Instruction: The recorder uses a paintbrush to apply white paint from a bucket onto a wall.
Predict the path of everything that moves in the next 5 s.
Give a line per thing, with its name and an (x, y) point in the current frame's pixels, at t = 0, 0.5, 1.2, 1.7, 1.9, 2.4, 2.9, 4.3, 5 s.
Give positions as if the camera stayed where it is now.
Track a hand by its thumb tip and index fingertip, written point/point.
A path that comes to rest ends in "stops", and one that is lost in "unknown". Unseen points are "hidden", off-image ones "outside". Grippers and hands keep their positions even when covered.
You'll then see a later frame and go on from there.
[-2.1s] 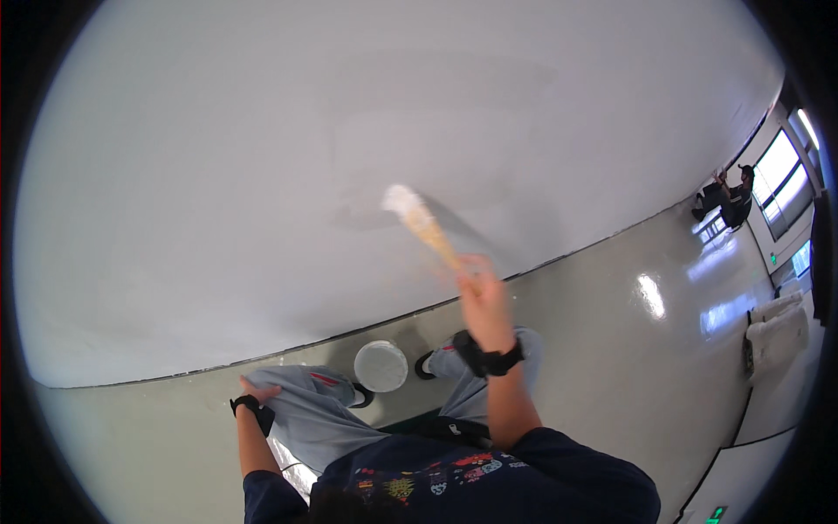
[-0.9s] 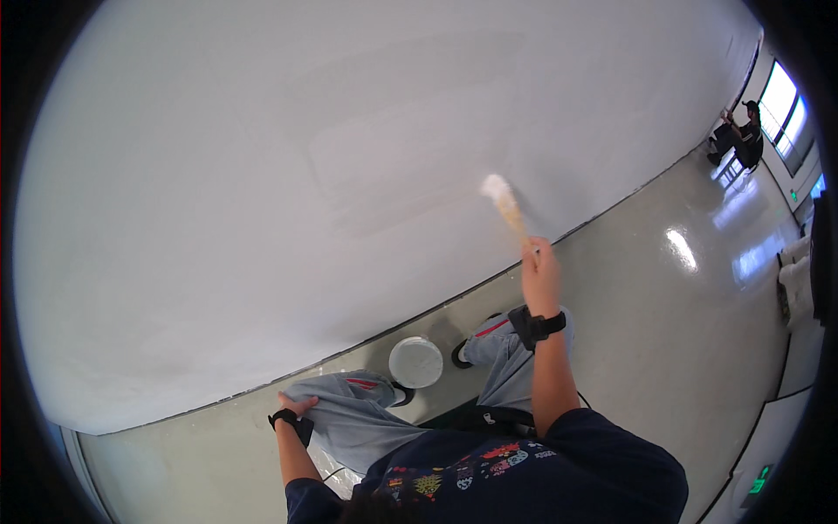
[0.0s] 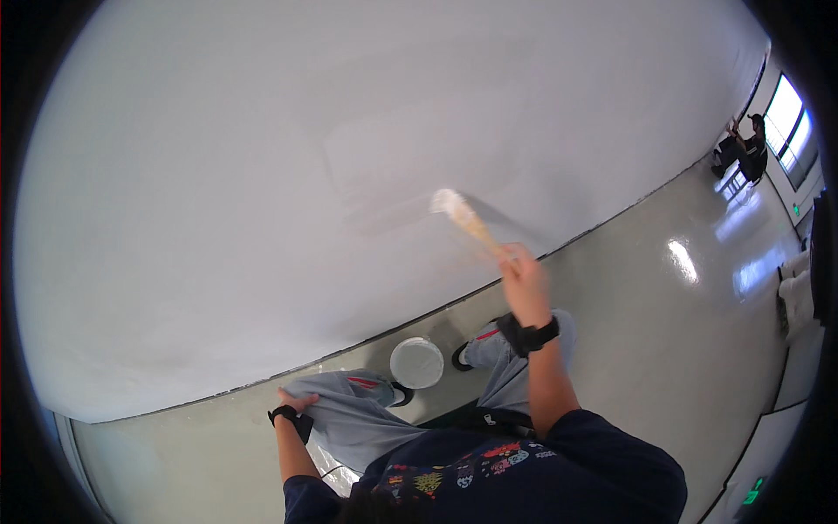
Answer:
wooden-handled paintbrush: (469, 223) (471, 218) (552, 194) (369, 254) (347, 257) (410, 287) (436, 184) (467, 265) (499, 202)
right hand: (502, 256)/(503, 251) (486, 262)/(491, 251) (561, 225)/(564, 222) (419, 290)/(422, 278) (395, 298)/(397, 289) (430, 311)/(423, 326) (459, 243)/(443, 262) (487, 281)/(481, 299) (522, 238)/(512, 257)

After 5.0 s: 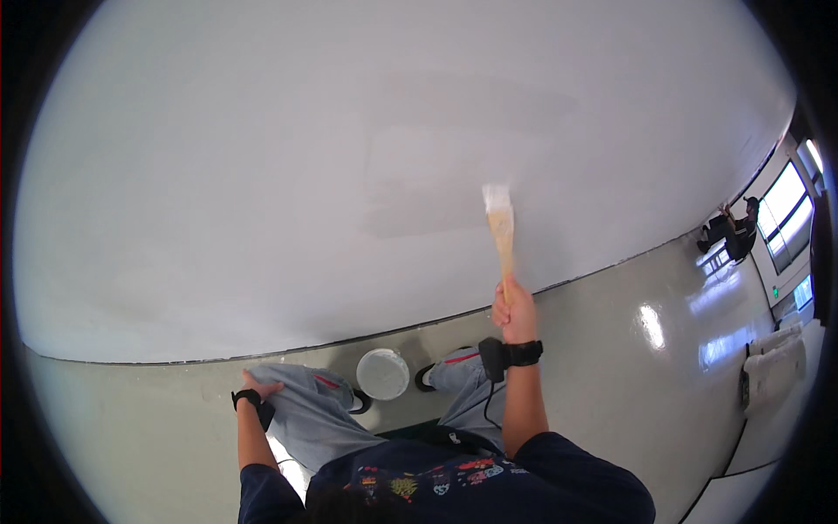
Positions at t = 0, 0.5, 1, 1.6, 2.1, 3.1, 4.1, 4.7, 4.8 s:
wooden-handled paintbrush: (503, 233) (536, 223) (487, 300) (390, 329) (384, 362) (386, 367) (397, 367) stops
right hand: (517, 271)/(504, 287) (552, 262)/(540, 280) (500, 312)/(492, 328) (401, 341)/(397, 357) (394, 373)/(401, 381) (393, 373)/(392, 386) (401, 364)/(406, 363) stops

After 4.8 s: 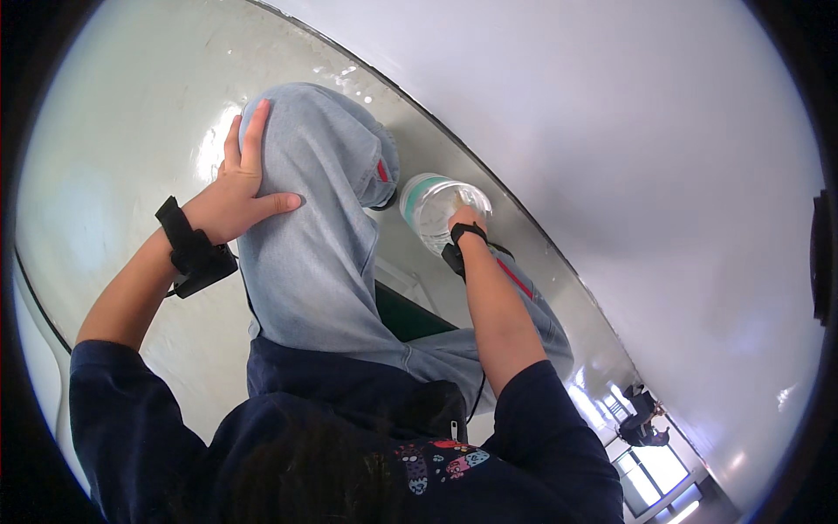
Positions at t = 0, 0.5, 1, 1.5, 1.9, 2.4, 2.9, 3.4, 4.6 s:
wooden-handled paintbrush: (458, 202) (452, 204) (452, 204) (456, 200) (447, 207) (470, 226) (514, 268) (641, 314) (748, 294)
right hand: (457, 211)/(459, 212) (454, 212)/(457, 214) (456, 211)/(459, 212) (460, 206)/(463, 207) (455, 211)/(458, 212) (504, 256)/(497, 259) (529, 317)/(517, 309) (587, 373)/(595, 362) (699, 329)/(699, 328)

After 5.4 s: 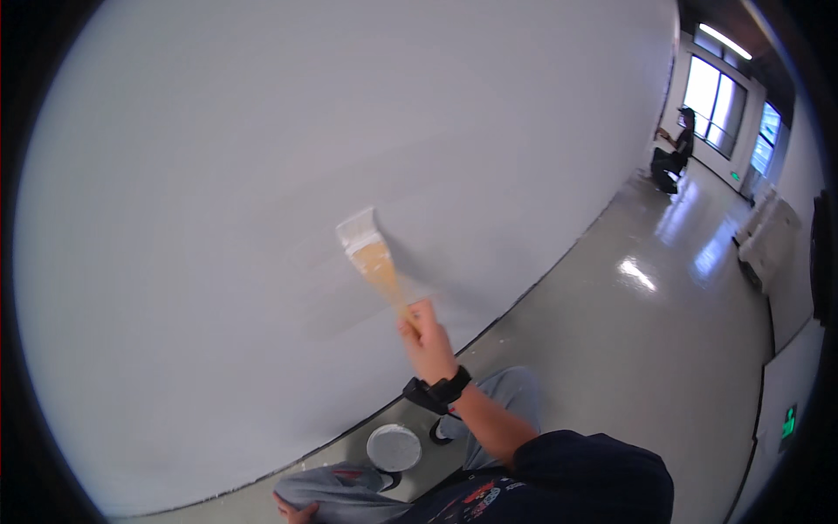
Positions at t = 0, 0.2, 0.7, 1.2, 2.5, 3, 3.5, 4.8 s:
wooden-handled paintbrush: (377, 266) (390, 278) (416, 256) (440, 246) (337, 323) (339, 328) (359, 281) (466, 258)
right hand: (402, 319)/(410, 314) (415, 322)/(424, 320) (433, 308)/(439, 307) (456, 296)/(461, 296) (363, 364)/(369, 359) (362, 370)/(352, 377) (373, 336)/(372, 334) (490, 308)/(489, 297)

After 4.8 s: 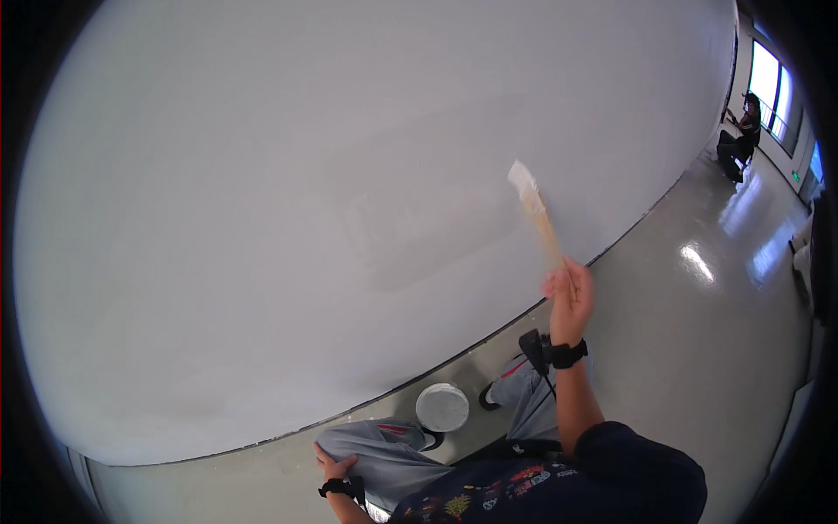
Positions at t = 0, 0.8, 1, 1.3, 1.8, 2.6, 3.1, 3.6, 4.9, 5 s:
wooden-handled paintbrush: (538, 216) (510, 255) (526, 183) (510, 253) (516, 253) (519, 178) (493, 185) (467, 195) (414, 281) (408, 230)
right hand: (558, 269)/(558, 259) (530, 248)/(536, 255) (554, 198)/(559, 210) (526, 239)/(533, 254) (534, 228)/(542, 248) (555, 197)/(556, 220) (537, 208)/(539, 231) (502, 223)/(508, 245) (439, 269)/(450, 287) (443, 246)/(456, 266)

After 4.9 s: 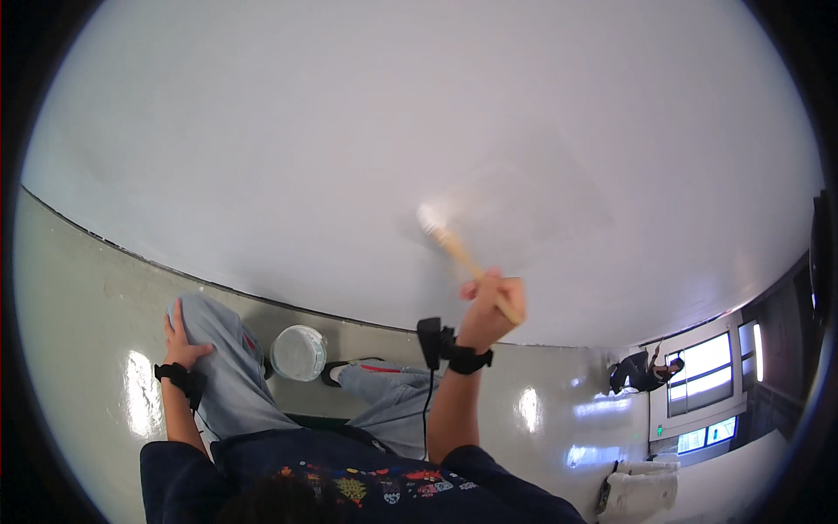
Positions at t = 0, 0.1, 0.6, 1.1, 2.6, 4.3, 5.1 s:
wooden-handled paintbrush: (461, 255) (520, 227) (540, 240) (548, 255) (472, 269) (510, 262) (549, 290)
right hand: (493, 268)/(487, 288) (535, 264)/(525, 284) (553, 274)/(542, 288) (565, 289)/(552, 301) (530, 293)/(505, 299) (500, 284)/(499, 292) (547, 313)/(543, 316)

